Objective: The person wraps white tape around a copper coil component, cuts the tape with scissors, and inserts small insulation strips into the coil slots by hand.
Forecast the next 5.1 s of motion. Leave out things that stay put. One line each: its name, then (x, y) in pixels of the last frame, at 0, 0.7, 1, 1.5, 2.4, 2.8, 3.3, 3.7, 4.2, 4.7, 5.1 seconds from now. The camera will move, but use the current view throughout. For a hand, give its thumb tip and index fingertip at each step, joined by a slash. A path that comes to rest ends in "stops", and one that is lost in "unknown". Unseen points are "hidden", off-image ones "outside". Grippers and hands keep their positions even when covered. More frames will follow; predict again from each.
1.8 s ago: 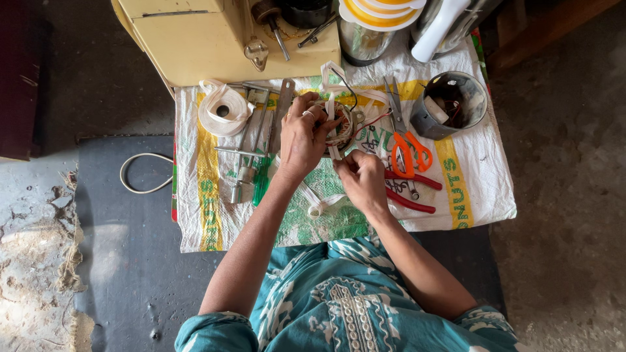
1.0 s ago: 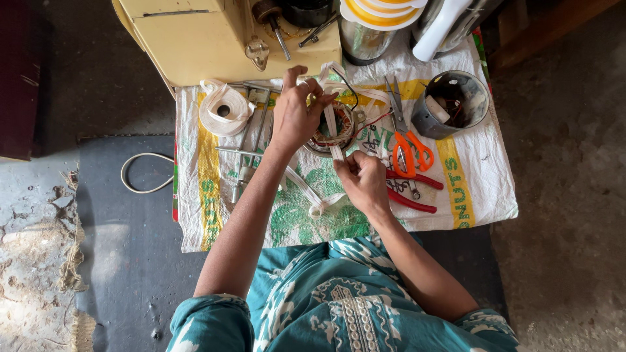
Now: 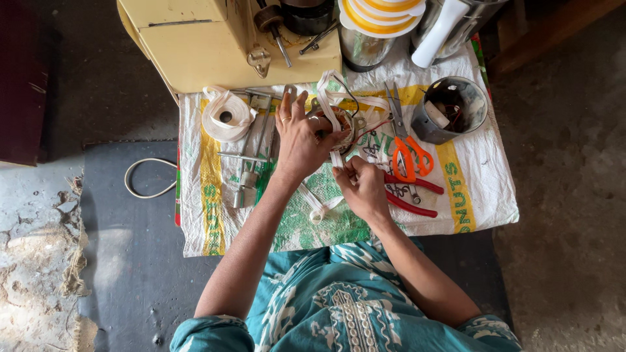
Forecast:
left hand: (343, 135)/(333, 125) (337, 130)/(330, 125) (332, 113)/(322, 110) (327, 81)/(314, 82) (341, 136)/(329, 127) (340, 128)/(327, 124) (336, 88)/(321, 88) (332, 48)/(312, 49) (348, 109)/(320, 103) (335, 133)/(327, 122) (335, 132)/(326, 124)
right hand: (336, 169)/(345, 180) (335, 169)/(345, 179) (337, 168)/(345, 180) (339, 172)/(345, 180) (335, 178)/(336, 185) (336, 177)/(335, 185) (337, 179)/(333, 184) (335, 178)/(335, 185) (334, 186)/(331, 186) (358, 185)/(355, 199) (357, 158)/(369, 148)

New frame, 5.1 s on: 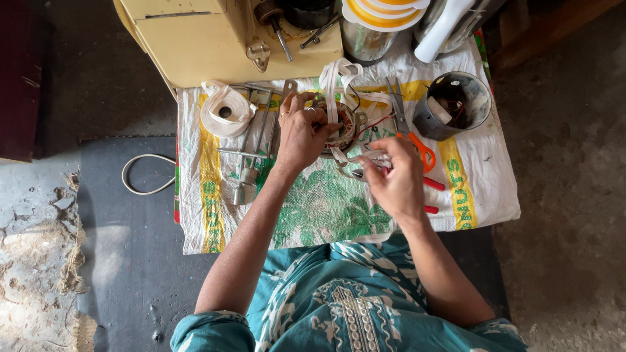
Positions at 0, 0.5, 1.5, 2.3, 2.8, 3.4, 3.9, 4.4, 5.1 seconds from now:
left hand: (337, 129)/(328, 121) (336, 128)/(327, 119) (341, 98)/(326, 97) (345, 65)/(326, 63) (347, 123)/(320, 110) (345, 131)/(332, 129) (343, 110)/(330, 108) (344, 106)/(338, 102) (349, 110)/(330, 110)
right hand: (359, 156)/(372, 146) (342, 162)/(347, 163) (340, 169)/(343, 175) (341, 175)/(345, 182) (338, 181)/(345, 186) (338, 178)/(343, 186) (338, 177)/(344, 184) (354, 175)/(348, 180) (362, 161)/(374, 155)

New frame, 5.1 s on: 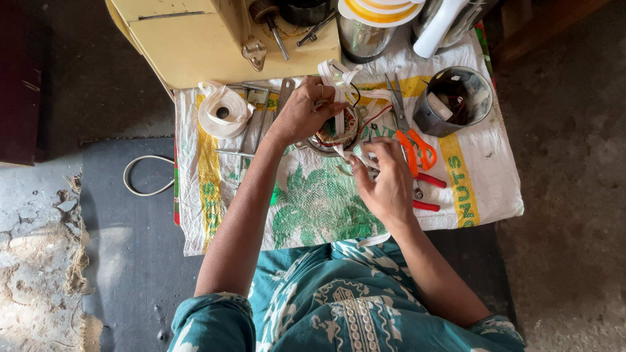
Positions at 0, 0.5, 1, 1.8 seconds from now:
left hand: (343, 108)/(323, 108) (339, 95)/(328, 91) (336, 85)/(321, 87) (345, 127)/(329, 108)
right hand: (357, 159)/(368, 152) (354, 151)/(348, 151) (350, 148)/(348, 156) (335, 182)/(330, 189)

